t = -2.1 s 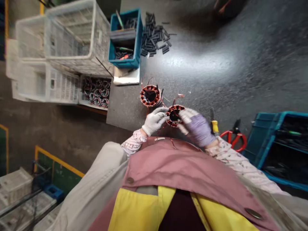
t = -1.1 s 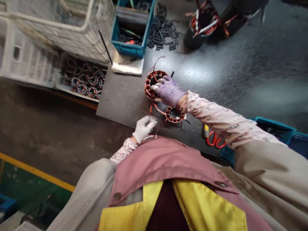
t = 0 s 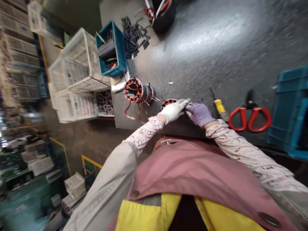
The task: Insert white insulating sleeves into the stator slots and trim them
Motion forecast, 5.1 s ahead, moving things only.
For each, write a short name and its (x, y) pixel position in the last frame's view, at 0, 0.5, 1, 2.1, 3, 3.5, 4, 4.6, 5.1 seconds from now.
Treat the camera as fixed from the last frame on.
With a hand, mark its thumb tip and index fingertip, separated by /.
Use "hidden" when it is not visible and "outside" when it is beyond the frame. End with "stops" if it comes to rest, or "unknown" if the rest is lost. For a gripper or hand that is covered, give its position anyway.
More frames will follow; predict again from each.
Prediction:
left hand: (180, 111)/(188, 101) (177, 112)/(179, 109) unknown
right hand: (185, 111)/(183, 108) (184, 113)/(180, 110) (180, 114)/(180, 115) (172, 117)/(171, 110) outside/(299, 110) unknown

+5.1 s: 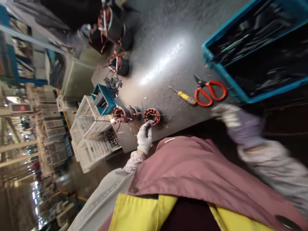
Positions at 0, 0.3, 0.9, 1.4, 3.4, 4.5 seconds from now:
copper-wound stator: (152, 117) (157, 115) (161, 118) hidden hidden (154, 121)
left hand: (154, 127)/(153, 122) (154, 118)/(155, 110) (156, 116)/(159, 111) (149, 111)/(150, 110) unknown

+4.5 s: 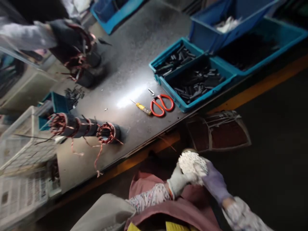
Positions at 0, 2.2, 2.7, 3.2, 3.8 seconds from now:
copper-wound stator: (108, 133) (108, 133) (108, 133) (107, 134) (121, 129)
bundle of white sleeves: (193, 166) (129, 100) stops
brown woven stool: (219, 132) (196, 150) (145, 185) (131, 181) hidden
left hand: (202, 176)/(194, 156) (174, 163)/(173, 162) (132, 185)/(134, 186) (105, 155)/(108, 144) (118, 144)/(119, 135)
right hand: (196, 164)/(197, 159) (211, 144)/(223, 141) unknown

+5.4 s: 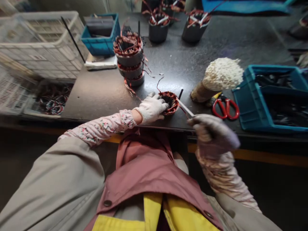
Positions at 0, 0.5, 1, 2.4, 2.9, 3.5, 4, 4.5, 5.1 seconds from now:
copper-wound stator: (168, 103) (169, 103) (172, 103) (170, 104) (164, 108) (168, 106) (176, 108) (177, 107) (179, 105)
thin white sleeve: hidden (172, 112) (181, 120) (176, 115) (176, 113) (177, 119) (206, 113) (209, 109) (211, 104)
left hand: (163, 117)/(166, 108) (168, 114)/(169, 111) (168, 116)/(171, 110) (172, 114)/(175, 114) (165, 118)/(168, 117) (160, 112)/(164, 111) (167, 117)/(175, 116) (174, 119)/(178, 118) (176, 117)/(178, 113)

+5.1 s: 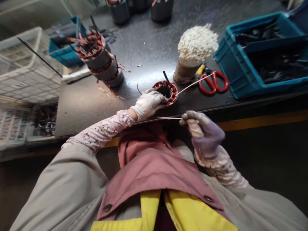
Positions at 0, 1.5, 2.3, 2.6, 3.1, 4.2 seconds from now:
thin white sleeve: (169, 118) (171, 116) (166, 110) (166, 111) (167, 109) (197, 80)
left hand: (164, 106)/(166, 102) (164, 105)/(167, 98) (163, 104)/(164, 95) (165, 106)/(169, 105) (165, 105)/(169, 105) (157, 107)/(163, 104)
right hand: (187, 121)/(186, 116) (176, 137)/(171, 134) (167, 112)/(168, 108) (164, 111)/(165, 113) (165, 109)/(167, 112) (174, 69)/(169, 83)

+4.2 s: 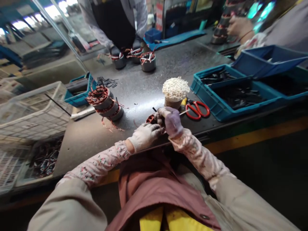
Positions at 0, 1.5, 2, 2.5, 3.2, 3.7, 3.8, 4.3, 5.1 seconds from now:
copper-wound stator: (155, 123) (155, 126) (154, 126) (155, 125) (154, 125) (155, 125) (155, 125) (155, 124) (152, 129)
thin white sleeve: (182, 114) (182, 121) (178, 117) (179, 116) (178, 117) (179, 117) (179, 117) (180, 116) (177, 122)
thin white sleeve: hidden (171, 147) (164, 156) (166, 146) (156, 130) (159, 138) (160, 138) (162, 140) (158, 144)
left hand: (155, 136)/(160, 132) (154, 138)/(157, 133) (155, 137)/(156, 131) (156, 137)/(157, 131) (154, 135)/(153, 122) (155, 135)/(158, 133) (155, 135)/(159, 134) (156, 135)/(159, 132) (154, 142)/(153, 134)
right hand: (163, 107)/(161, 117) (181, 136)/(180, 135) (172, 141)/(170, 139) (172, 169)/(173, 168) (157, 146)/(157, 146) (157, 140)/(158, 141) (156, 137)/(158, 139) (164, 149)/(168, 153) (190, 110)/(200, 112)

